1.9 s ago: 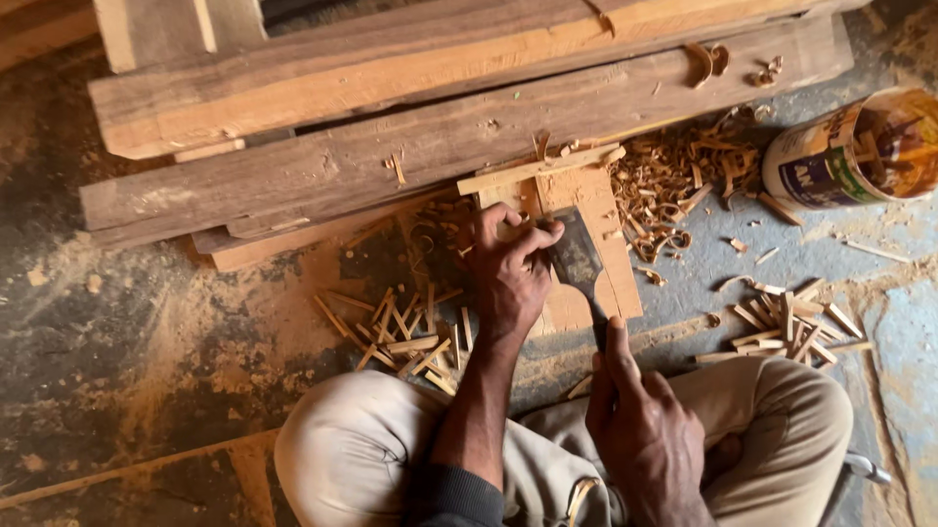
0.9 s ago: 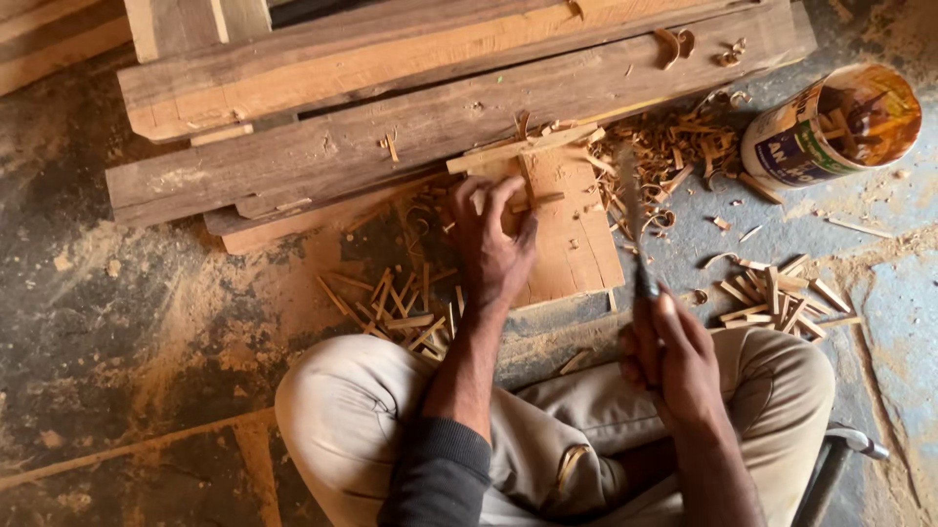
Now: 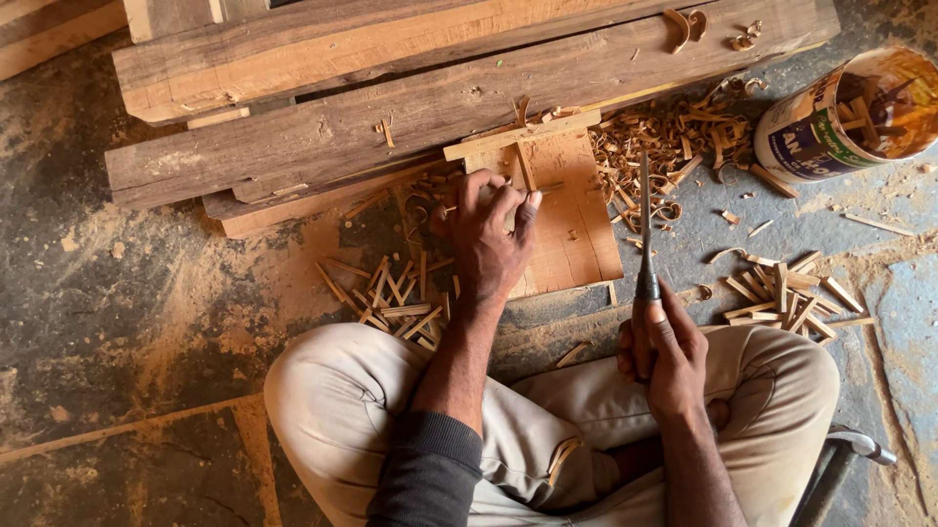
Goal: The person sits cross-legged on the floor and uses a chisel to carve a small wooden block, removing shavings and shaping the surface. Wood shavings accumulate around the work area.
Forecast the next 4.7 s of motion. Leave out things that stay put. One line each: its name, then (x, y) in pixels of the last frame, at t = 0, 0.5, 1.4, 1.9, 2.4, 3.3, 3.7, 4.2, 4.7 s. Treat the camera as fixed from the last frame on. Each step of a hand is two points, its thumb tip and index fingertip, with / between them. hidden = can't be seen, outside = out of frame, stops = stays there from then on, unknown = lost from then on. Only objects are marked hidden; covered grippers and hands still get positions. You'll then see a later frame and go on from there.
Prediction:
wide-blade chisel: (646, 266) (606, 274) (566, 272) (548, 243) (545, 244) (545, 214) (637, 254) (594, 276) (576, 271)
small wooden stick: (526, 167) (515, 165) (509, 163) (504, 151) (499, 147) (510, 157) stops
left hand: (537, 200)/(520, 207) (532, 209)/(514, 171) (505, 202)/(513, 178) (516, 187)/(508, 193) (505, 186)/(497, 172) (514, 185)/(500, 168) (526, 190)/(506, 202) (530, 201)/(517, 168) (513, 206)/(514, 167)
right hand: (656, 308)/(647, 277) (613, 331)/(636, 287) (582, 332)/(590, 281) (547, 288)/(564, 244) (547, 288)/(559, 242) (553, 254)/(575, 219) (638, 296)/(644, 264) (605, 334)/(626, 292) (590, 325)/(602, 282)

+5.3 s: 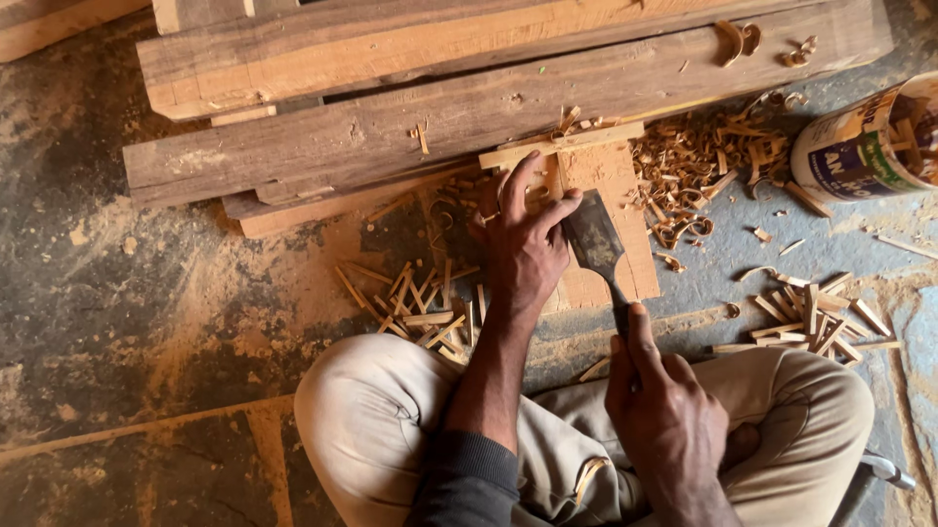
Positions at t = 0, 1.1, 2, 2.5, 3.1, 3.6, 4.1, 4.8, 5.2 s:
wide-blade chisel: (616, 290) (715, 286) (716, 278) (717, 268) (718, 271) (692, 268) (706, 256) (692, 247) (693, 246)
small wooden stick: (558, 176) (544, 183) (839, 269) (822, 260) (821, 257) (789, 265) (758, 273) stops
small wooden stick: hidden hidden hidden hidden hidden (927, 308) (610, 209) (599, 193) (593, 176)
left hand: (561, 224)/(575, 203) (539, 200)/(538, 181) (861, 336)/(893, 327) (890, 297)/(896, 302) (870, 289)/(872, 300) outside (582, 201)/(592, 183) (611, 231)/(601, 187) (587, 216)/(604, 192)
right hand: (614, 341)/(634, 299) (689, 333)/(687, 299) (687, 337)/(725, 288) (687, 334)/(712, 286) (683, 334)/(710, 287) (763, 312)/(718, 296) (673, 322)/(693, 276) (662, 311)/(682, 270) (663, 311)/(685, 269)

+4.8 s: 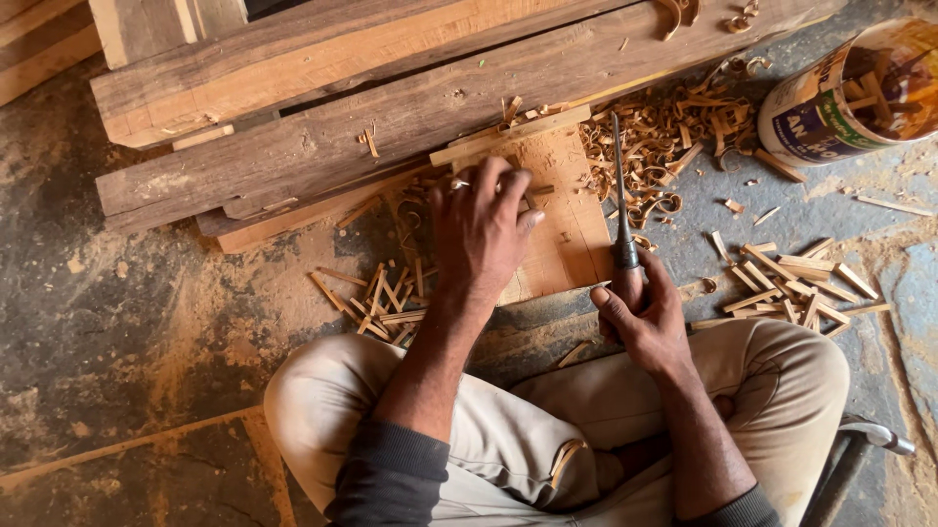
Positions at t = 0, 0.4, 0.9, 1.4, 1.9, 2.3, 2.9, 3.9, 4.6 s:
wide-blade chisel: (623, 225) (623, 224) (617, 248) (578, 286) (570, 285) (558, 272) (544, 233) (545, 229) (660, 250)
small wooden stick: (522, 181) (519, 164) (517, 167) (506, 168) (504, 169) (503, 161) (503, 149) (500, 161) (521, 167)
left hand: (539, 217)/(521, 176) (519, 204)/(530, 180) (534, 212)/(517, 175) (522, 219)/(504, 167) (511, 222)/(501, 166) (514, 192)/(504, 188) (514, 196)/(497, 194) (518, 197)/(491, 187) (514, 201)/(525, 187)
right hand: (596, 291)/(619, 249) (597, 290)/(620, 248) (618, 313)/(630, 259) (605, 351)/(615, 300) (592, 346)/(598, 297) (567, 331)/(576, 277) (541, 291)/(552, 242) (560, 273)/(573, 239) (665, 295)/(661, 263)

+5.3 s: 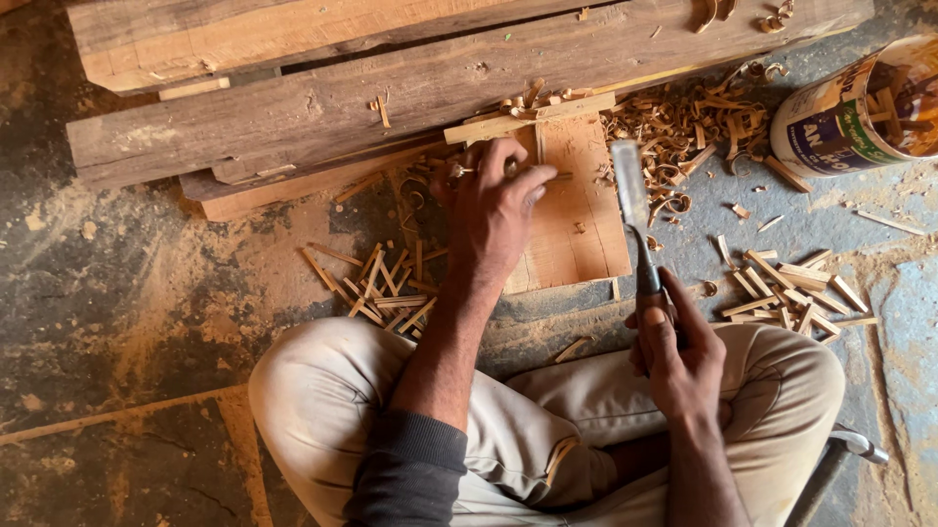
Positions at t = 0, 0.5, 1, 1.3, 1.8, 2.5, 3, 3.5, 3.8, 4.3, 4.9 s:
wide-blade chisel: (643, 252) (601, 274) (597, 273) (590, 267) (566, 207) (658, 263) (613, 280) (593, 272) (594, 270) (570, 243) (574, 247)
small wooden stick: (539, 146) (534, 148) (536, 149) (534, 142) (525, 131) (531, 153) (530, 152) (530, 150) (531, 150) (525, 136) (522, 136)
left hand: (544, 189)/(547, 173) (527, 203)/(535, 150) (533, 201)/(535, 150) (528, 189)/(537, 169) (542, 172)/(533, 166) (545, 189)/(525, 190) (540, 190)/(523, 140) (527, 199)/(522, 136) (524, 201)/(522, 139) (533, 181)/(531, 176) (529, 174)/(519, 156)
right hand: (651, 312)/(664, 273) (623, 336)/(636, 294) (613, 339)/(625, 291) (590, 322)/(607, 276) (571, 271)/(592, 227) (668, 310)/(669, 273) (627, 339)/(648, 297) (606, 328)/(622, 284) (600, 328)/(612, 280) (572, 296)/(587, 241) (562, 289)/(579, 233)

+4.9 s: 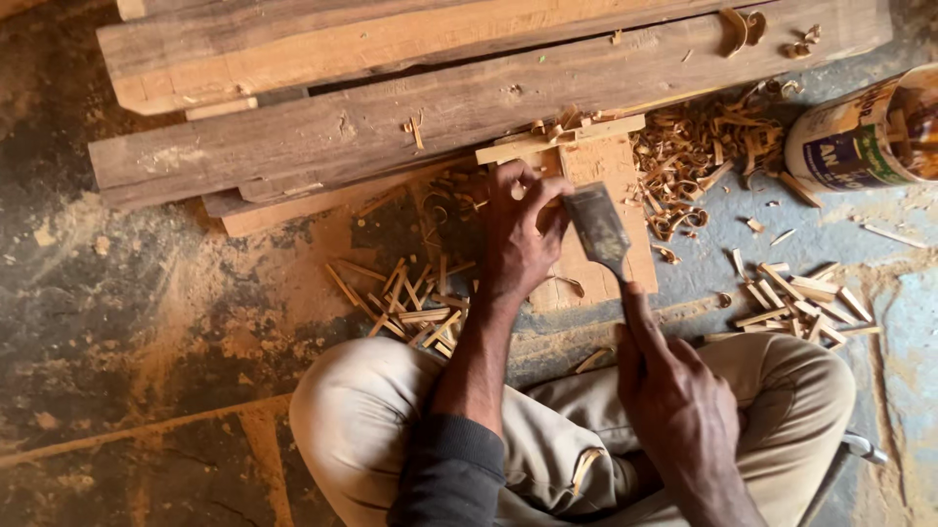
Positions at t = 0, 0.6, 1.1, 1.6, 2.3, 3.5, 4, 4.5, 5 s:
wide-blade chisel: (623, 283) (603, 236) (612, 276) (628, 257) (712, 283) (637, 305) (635, 309) (631, 308) (615, 301)
small wooden stick: (564, 168) (561, 161) (566, 168) (566, 174) (589, 187) (565, 180) (560, 178) stops
left hand: (569, 203)/(564, 189) (575, 202)/(566, 198) (562, 211)/(573, 200) (583, 209)/(570, 191) (597, 214)/(582, 217) (555, 225)/(564, 178) (557, 227)/(565, 182) (550, 228)/(562, 181) (554, 217)/(568, 210)
right hand: (612, 323)/(627, 269) (597, 293)/(615, 242) (598, 309)/(619, 253) (644, 295)/(637, 271) (715, 322)/(700, 282) (652, 372)/(669, 317) (649, 366)/(655, 315) (642, 368)/(648, 317) (610, 340)/(629, 288)

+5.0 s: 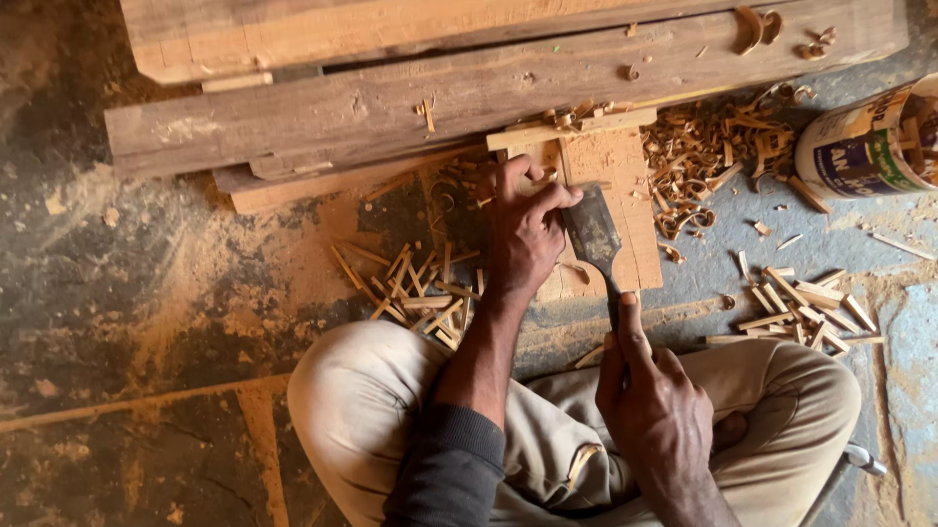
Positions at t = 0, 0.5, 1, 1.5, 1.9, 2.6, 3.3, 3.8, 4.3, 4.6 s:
wide-blade chisel: (611, 287) (599, 238) (609, 263) (629, 240) (707, 286) (646, 295) (612, 294) (598, 241) (609, 236) (711, 270)
left hand: (555, 207)/(570, 199) (565, 204)/(570, 194) (561, 207)/(569, 198) (573, 205)/(554, 179) (590, 207)/(579, 199) (576, 207)/(573, 163) (555, 212)/(572, 191) (554, 213)/(570, 182) (572, 197)/(562, 158) (582, 202)/(572, 192)
right hand: (605, 325)/(626, 275) (594, 291)/(614, 240) (603, 305)/(617, 259) (644, 283)/(635, 254) (699, 319)/(709, 269) (653, 353)/(673, 305) (609, 356)/(633, 301) (580, 299)/(600, 247) (627, 283)/(638, 248) (710, 308)/(693, 274)

